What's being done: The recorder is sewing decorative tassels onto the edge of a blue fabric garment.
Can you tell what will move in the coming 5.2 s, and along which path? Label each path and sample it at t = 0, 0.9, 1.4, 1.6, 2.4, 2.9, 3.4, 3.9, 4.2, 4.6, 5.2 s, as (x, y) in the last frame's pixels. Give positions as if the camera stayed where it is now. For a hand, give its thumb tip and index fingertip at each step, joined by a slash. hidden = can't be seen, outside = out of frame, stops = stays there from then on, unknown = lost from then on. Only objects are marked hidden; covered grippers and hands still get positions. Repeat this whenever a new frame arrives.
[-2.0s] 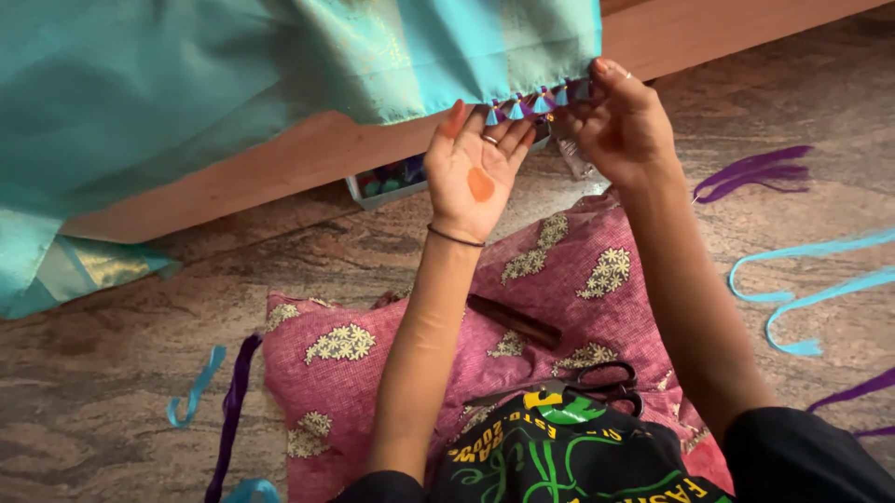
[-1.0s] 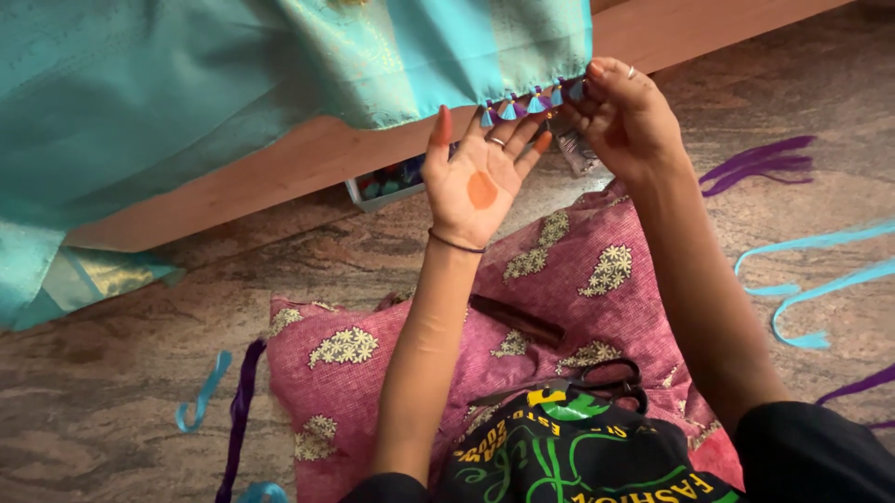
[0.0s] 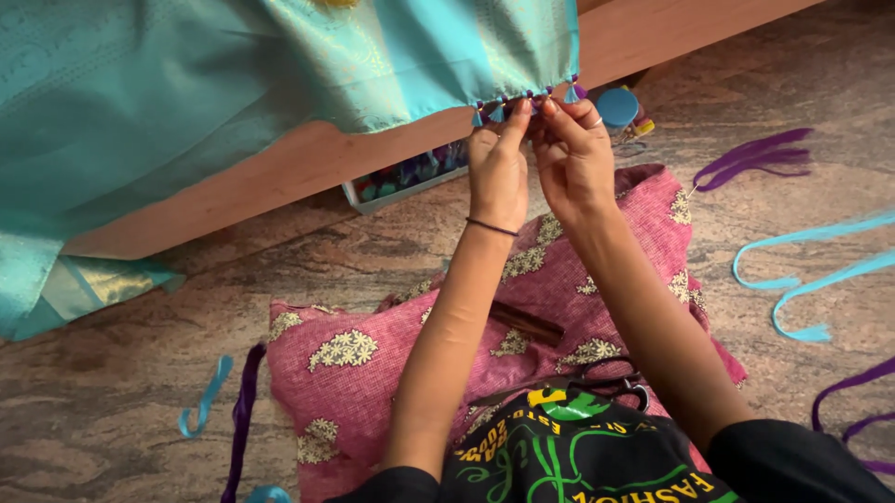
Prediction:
turquoise fabric garment with tassels: (341, 73) (349, 69) (360, 71) (361, 69) (368, 70) (364, 76) (363, 81) (31, 267) stops
small light blue thread loop with needle: hidden hidden (471, 276) (471, 276) (471, 276) (471, 276) (471, 276) (471, 276) (394, 240) (393, 253) (277, 316)
left hand: (525, 108)/(531, 101) (430, 121)/(516, 104) (493, 99)/(500, 123) (503, 116)/(510, 127) (453, 120)/(478, 110) (488, 121)/(490, 122) (435, 99)/(493, 97) (330, 155)/(346, 144) (261, 282)/(271, 267) (258, 313)/(265, 301) (251, 318)/(259, 308)
right hand: (554, 107)/(568, 108) (612, 49)/(605, 38) (622, 38)/(638, 25) (614, 48)/(631, 34) (611, 53)/(629, 36) (609, 56)/(626, 41) (609, 69)/(618, 56) (486, 241)/(479, 235) (442, 243)/(440, 237) (433, 262)/(432, 257) (352, 332)/(330, 332)

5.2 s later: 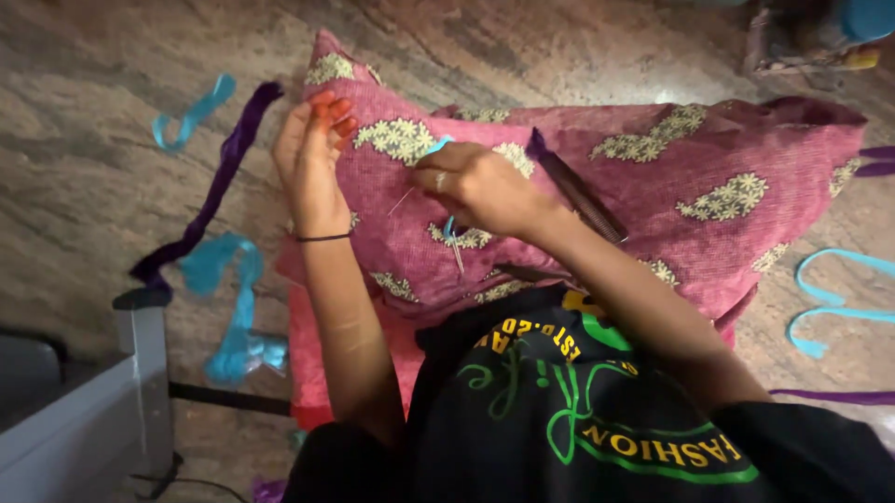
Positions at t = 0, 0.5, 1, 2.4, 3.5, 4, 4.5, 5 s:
small light blue thread loop with needle: (439, 145) (401, 136) (488, 89) (509, 336) stops
short purple thread bundle with needle: (536, 142) (536, 142) (600, 84) (815, 186) (808, 197) (844, 182) (845, 153) (814, 160)
left hand: (320, 106)/(330, 96) (389, 173)/(371, 178) (406, 134)/(388, 124) (823, 179)/(818, 162) (835, 166)/(825, 158) (828, 177)/(828, 156) (822, 141)/(811, 137) (805, 92)/(782, 90)
right hand: (447, 187)/(423, 175) (486, 240)/(472, 234) (623, 85)/(624, 78) outside outside outside outside outside

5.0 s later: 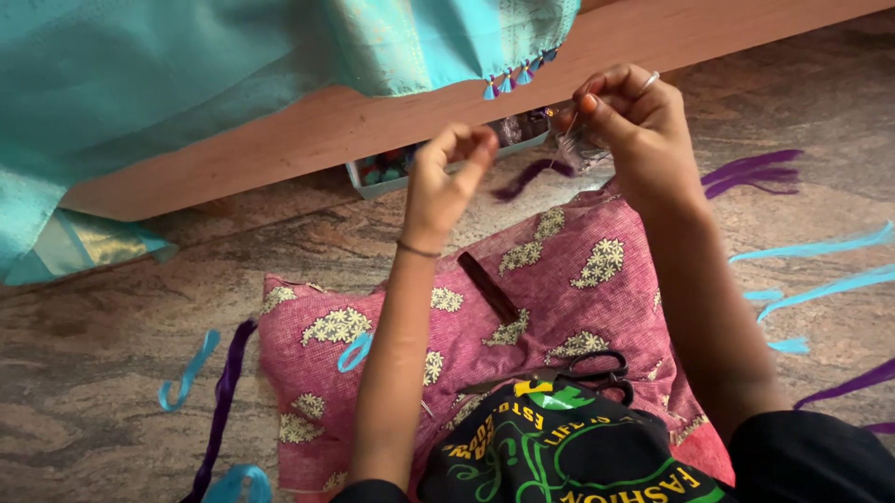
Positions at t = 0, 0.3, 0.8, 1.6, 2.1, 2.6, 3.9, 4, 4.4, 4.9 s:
short purple thread bundle with needle: (533, 173) (523, 164) (488, 131) (503, 144) (472, 157) (484, 155) (471, 140) (471, 140) (475, 135) (477, 154)
left hand: (493, 142)/(494, 146) (470, 82)/(475, 97) (469, 99)/(475, 93) (480, 97)/(481, 96) (464, 90)/(479, 87) (468, 91)/(476, 98) (462, 91)/(471, 102) (464, 91)/(474, 96) (469, 89)/(475, 84) (455, 93)/(462, 88)
right hand: (587, 100)/(587, 96) (535, 122)/(520, 119) (484, 120)/(476, 107) (501, 116)/(500, 110) (491, 117)/(488, 99) (489, 124)/(488, 117) (498, 110)/(523, 96) (492, 108)/(520, 74) (490, 86)/(482, 80) (483, 128)/(484, 122)

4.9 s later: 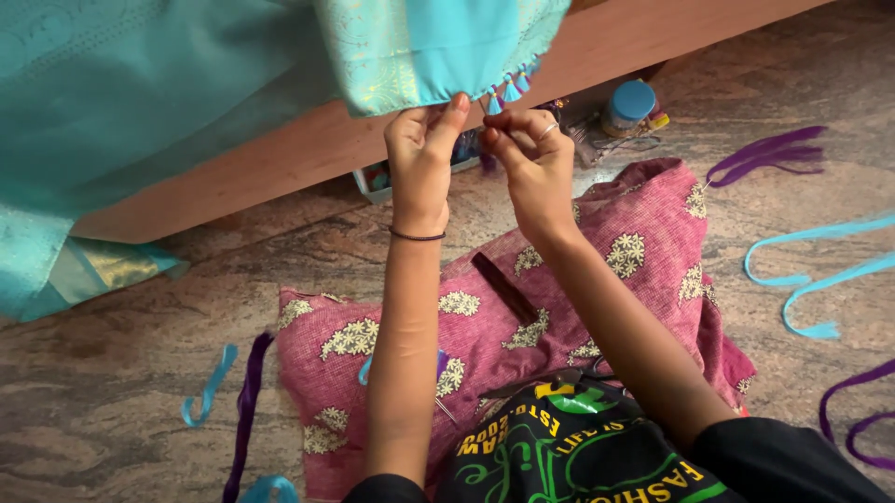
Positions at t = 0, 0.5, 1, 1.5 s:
short purple thread bundle with needle: (487, 159) (481, 157) (463, 167) (468, 141)
left hand: (460, 101)/(467, 95) (462, 100)/(471, 98) (448, 94)/(461, 116) (460, 98)/(469, 92)
right hand: (491, 133)/(491, 126) (487, 132)/(489, 125) (476, 130)/(475, 125) (519, 113)/(538, 99)

